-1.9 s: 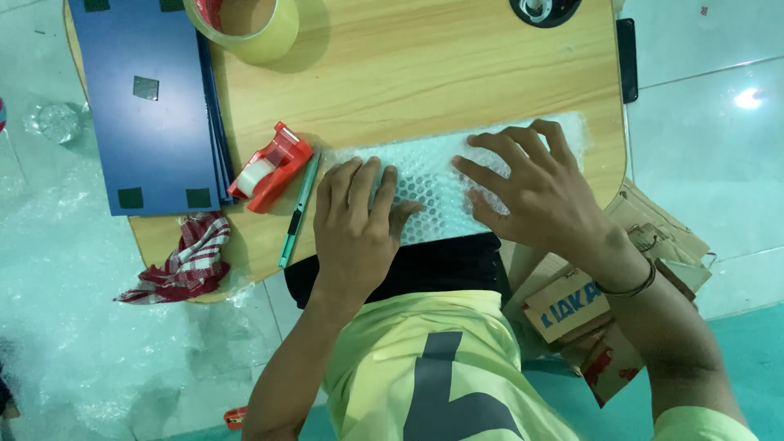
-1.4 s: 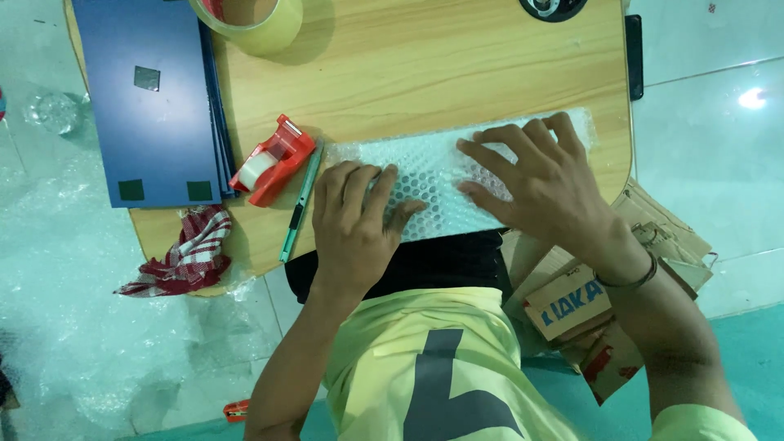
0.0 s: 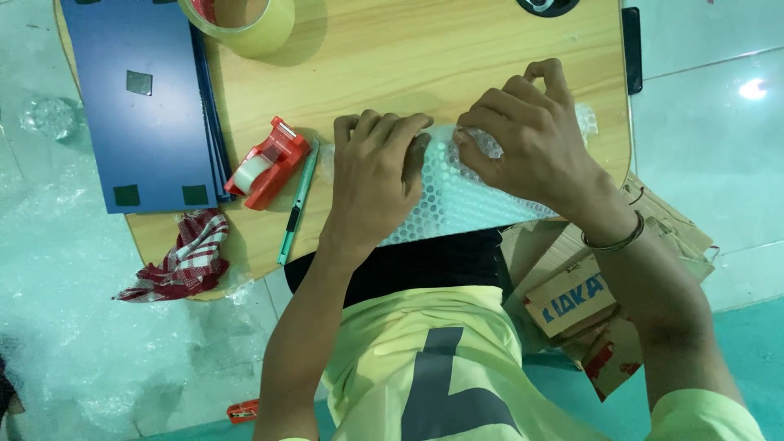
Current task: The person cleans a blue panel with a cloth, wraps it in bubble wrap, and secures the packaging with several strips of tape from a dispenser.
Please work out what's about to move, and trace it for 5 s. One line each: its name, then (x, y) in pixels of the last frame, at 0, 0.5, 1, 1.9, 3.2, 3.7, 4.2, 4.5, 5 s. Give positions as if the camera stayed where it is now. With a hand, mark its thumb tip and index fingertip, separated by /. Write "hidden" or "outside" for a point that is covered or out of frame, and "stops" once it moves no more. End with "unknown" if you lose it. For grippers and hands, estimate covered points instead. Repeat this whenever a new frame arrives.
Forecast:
left hand: (425, 140)/(429, 122) (406, 144)/(439, 126) (448, 130)/(441, 122) (454, 123)/(441, 129) (429, 124)/(438, 145) (437, 149)/(422, 146) (404, 145)/(438, 129) (446, 137)/(445, 141) (428, 131)/(437, 131)
right hand: (453, 128)/(463, 124) (458, 124)/(464, 121) (458, 124)/(464, 123) (462, 136)/(465, 127) (465, 132)/(467, 132) (465, 138)/(467, 140) (465, 135)/(467, 137) (463, 140)/(463, 138) (457, 146)/(463, 139)

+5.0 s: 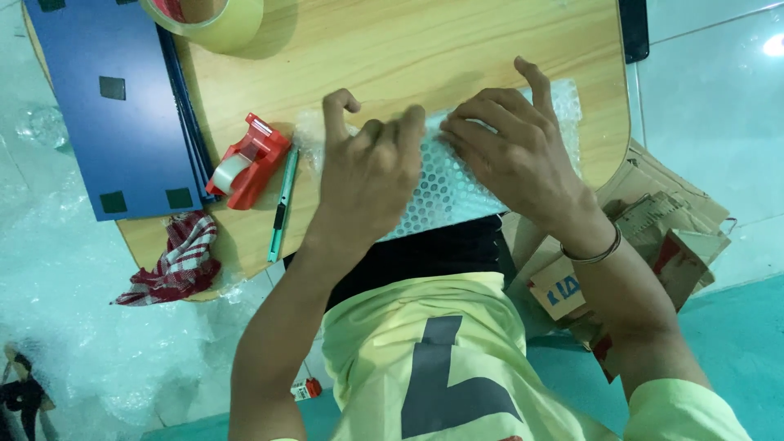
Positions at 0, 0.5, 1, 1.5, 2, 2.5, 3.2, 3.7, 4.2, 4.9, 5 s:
left hand: (404, 121)/(413, 121) (427, 128)/(422, 120) (424, 133)/(415, 135) (432, 120)/(416, 134) (439, 128)/(430, 145) (408, 125)/(433, 104) (418, 128)/(436, 141) (371, 121)/(395, 130) (414, 126)/(437, 133) (383, 139)/(407, 139) (378, 145)/(402, 144)

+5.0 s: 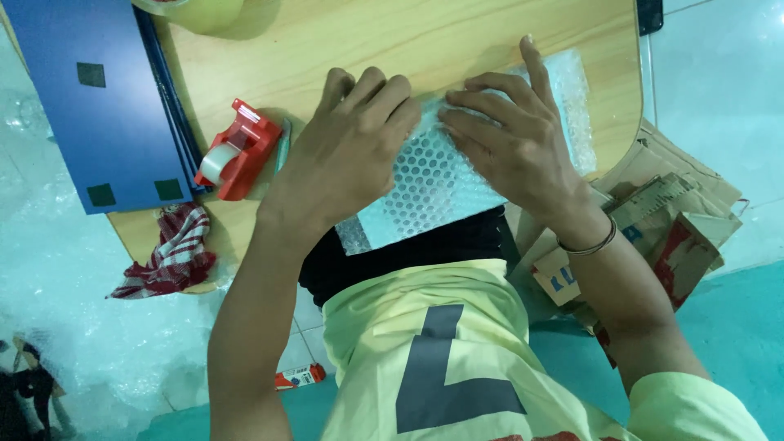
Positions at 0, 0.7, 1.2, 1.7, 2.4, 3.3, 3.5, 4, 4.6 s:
bubble-wrapped panel: (453, 159) (454, 157) (472, 140) (474, 142) (477, 141) (475, 152) (473, 151) (461, 153) (451, 140)
left hand: (373, 131)/(398, 129) (269, 249)/(276, 253) (313, 206)/(313, 218) (283, 229)/(284, 238) (222, 273)/(213, 298) (392, 157)/(383, 156) (387, 152)/(382, 153) (379, 148)/(373, 144) (366, 127)/(362, 133)
right hand: (440, 123)/(441, 116) (444, 115)/(447, 117) (471, 90)/(472, 87) (471, 87)/(472, 89) (470, 92)/(474, 91) (488, 146)/(522, 97) (493, 145)/(523, 99) (547, 144)/(604, 68) (543, 125)/(592, 78)

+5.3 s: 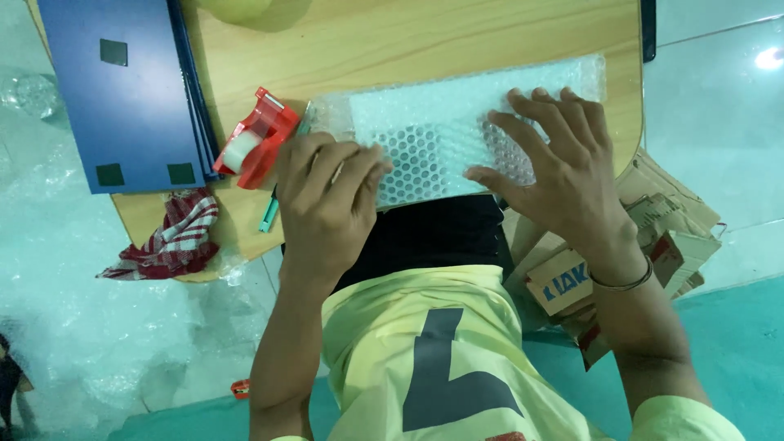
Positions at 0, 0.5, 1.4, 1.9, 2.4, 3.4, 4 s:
bubble-wrapped panel: (461, 135) (474, 121) (469, 122) stops
red tape dispenser: (257, 138) (257, 138) (257, 138) (257, 138) (262, 139) (417, 124) (416, 129)
left hand: (386, 154)/(379, 152) (382, 220)/(380, 219) (423, 163)/(401, 118) (419, 169)/(388, 122) (273, 166)/(212, 114) (418, 154)/(407, 96) (415, 152)/(409, 102)
right hand: (462, 174)/(491, 119) (468, 159)/(499, 102) (466, 163)/(503, 91) (444, 168)/(480, 91) (447, 168)/(480, 90) (456, 134)/(473, 83) (416, 142)/(440, 95)

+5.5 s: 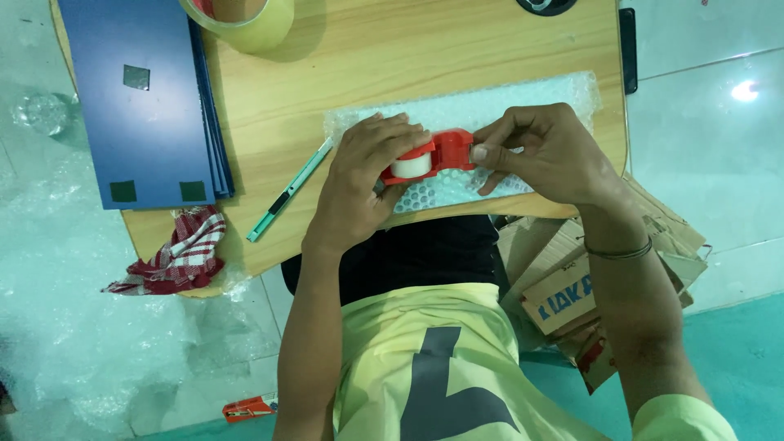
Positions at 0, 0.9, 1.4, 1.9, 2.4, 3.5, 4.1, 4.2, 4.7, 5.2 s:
red tape dispenser: (428, 157) (428, 156) (429, 156) (429, 154) (422, 153) (279, 109) stops
strip of clear tape: hidden hidden hidden hidden (476, 147) (468, 144) (423, 141) (389, 159) hidden hidden
left hand: (416, 175)/(424, 134) (410, 177)/(427, 134) (410, 177)/(427, 134) (414, 180)/(424, 130) (422, 178)/(415, 131) (472, 153)/(446, 114) (427, 140)/(423, 153) (384, 153)/(391, 155) (420, 198)/(388, 147) (417, 200)/(390, 150)
right hand: (472, 155)/(479, 159) (469, 145)/(474, 153) (469, 144)/(474, 155) (469, 139)/(474, 151) (475, 141)/(477, 154) (470, 143)/(461, 141) (465, 147)/(473, 97) (465, 147)/(464, 102) (464, 141)/(460, 111) (454, 138)/(447, 118)

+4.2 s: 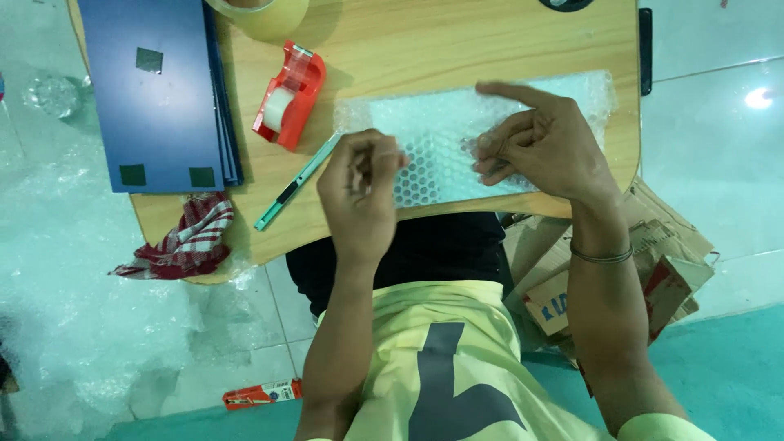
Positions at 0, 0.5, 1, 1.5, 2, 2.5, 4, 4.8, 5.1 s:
left hand: (395, 144)/(402, 146) (428, 191)/(397, 139) (425, 193)/(399, 142) (426, 192)/(396, 140) (387, 160)/(390, 136) (370, 158)/(392, 135) (422, 191)/(412, 147) (428, 201)/(410, 141) (434, 209)/(414, 137)
right hand: (476, 141)/(476, 96) (475, 135)/(472, 104) (465, 131)/(459, 110) (432, 126)/(400, 117) (427, 125)/(400, 119) (425, 124)/(401, 112) (423, 125)/(406, 114) (426, 120)/(410, 97) (434, 115)/(414, 99)

